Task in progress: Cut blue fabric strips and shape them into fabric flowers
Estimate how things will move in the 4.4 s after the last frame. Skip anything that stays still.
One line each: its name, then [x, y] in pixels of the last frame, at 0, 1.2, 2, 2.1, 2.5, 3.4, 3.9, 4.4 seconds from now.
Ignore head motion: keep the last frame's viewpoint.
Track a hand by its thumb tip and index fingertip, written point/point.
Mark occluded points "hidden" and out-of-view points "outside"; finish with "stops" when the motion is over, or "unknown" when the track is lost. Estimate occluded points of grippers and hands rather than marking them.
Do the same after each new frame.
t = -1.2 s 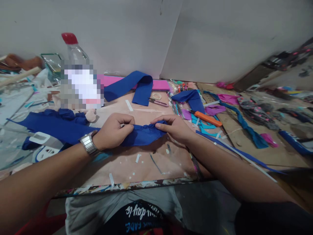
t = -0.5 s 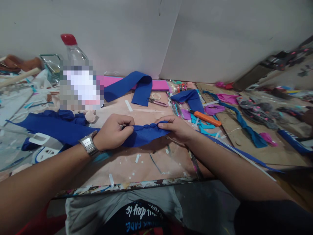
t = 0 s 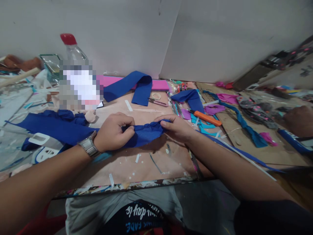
left hand: [132, 127]/[131, 134] [136, 133]/[135, 135] [149, 142]/[141, 143] [147, 142]/[140, 143] [145, 142]/[140, 142] [148, 141]/[141, 139] [148, 139]/[149, 144] [150, 137]/[148, 143]
right hand: [160, 124]/[154, 124] [154, 125]/[153, 127] [154, 129]/[152, 132] [155, 130]/[152, 132] [158, 124]/[150, 126] [155, 127]/[152, 123] [150, 135]/[149, 132] [150, 136]/[148, 132]

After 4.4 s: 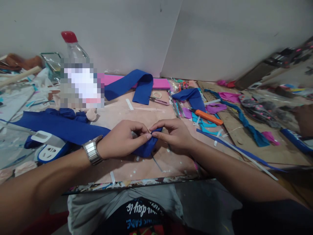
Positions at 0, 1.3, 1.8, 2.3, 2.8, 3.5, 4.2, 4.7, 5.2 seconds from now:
long blue fabric strip with ruffled end: [77, 132] [78, 132] [79, 133] [79, 133] [80, 132] [80, 133] [80, 134] [82, 134] [71, 131]
left hand: [151, 136]/[149, 141] [153, 136]/[149, 142] [149, 136]/[146, 143] [152, 134]/[148, 143] [155, 136]/[149, 143] [154, 137]/[149, 144] [137, 103]/[143, 123] [137, 103]/[145, 125] [148, 136]/[142, 139]
right hand: [151, 135]/[149, 131] [152, 135]/[150, 132] [153, 135]/[150, 130] [152, 136]/[150, 133] [153, 136]/[151, 134] [153, 135]/[152, 133] [150, 139]/[143, 136] [151, 138]/[142, 138] [170, 113]/[167, 109]

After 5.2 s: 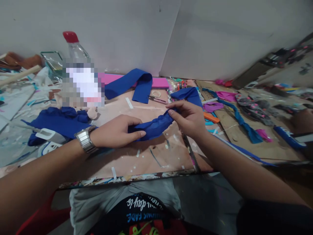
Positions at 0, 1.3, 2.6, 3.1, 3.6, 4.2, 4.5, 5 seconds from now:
left hand: [148, 133]/[142, 136] [138, 132]/[142, 137] [139, 134]/[137, 135] [139, 136]/[138, 142] [142, 135]/[137, 141] [143, 132]/[138, 140] stops
right hand: [168, 111]/[166, 107] [147, 131]/[145, 130] [147, 131]/[146, 131] [144, 134]/[142, 133] [144, 134]/[143, 134] [145, 134]/[143, 134] [145, 133]/[143, 133] [145, 132]/[144, 131]

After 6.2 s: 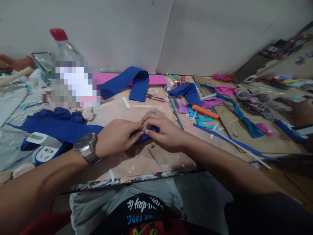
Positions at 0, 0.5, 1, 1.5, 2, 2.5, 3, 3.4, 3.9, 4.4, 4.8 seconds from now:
long blue fabric strip with ruffled end: [71, 133] [70, 131] [65, 130] [66, 130] [68, 132] stops
left hand: [141, 133]/[140, 134] [139, 131]/[138, 134] [127, 129]/[131, 132] [135, 134]/[133, 140] [139, 136]/[134, 142] [133, 133]/[135, 140] [139, 135]/[136, 139] [137, 133]/[136, 139] [142, 131]/[136, 139] [142, 130]/[136, 137] [142, 131]/[138, 137]

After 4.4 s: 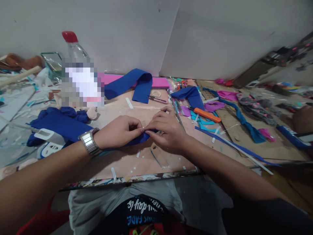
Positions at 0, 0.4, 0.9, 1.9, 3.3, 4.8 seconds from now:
left hand: [145, 130]/[139, 138] [146, 132]/[141, 137] [145, 132]/[141, 135] [134, 130]/[137, 133] [146, 130]/[139, 140] [141, 134]/[140, 138]

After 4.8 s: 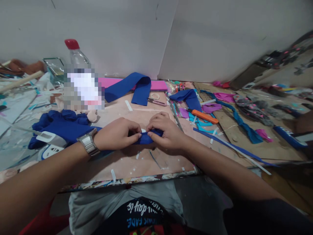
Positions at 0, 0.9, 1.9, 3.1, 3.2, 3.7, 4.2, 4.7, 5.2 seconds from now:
long blue fabric strip with ruffled end: [75, 131] [68, 130] [67, 129] [74, 131] [75, 131] stops
left hand: [140, 135]/[139, 140] [127, 123]/[130, 126] [122, 120]/[125, 123] [142, 136]/[135, 143] [143, 136]/[135, 143] [141, 137]/[137, 144] [141, 135]/[134, 143] [139, 134]/[137, 142] [142, 134]/[136, 140]
right hand: [148, 133]/[147, 134] [152, 124]/[153, 126] [152, 123]/[152, 126] [144, 135]/[144, 135] stops

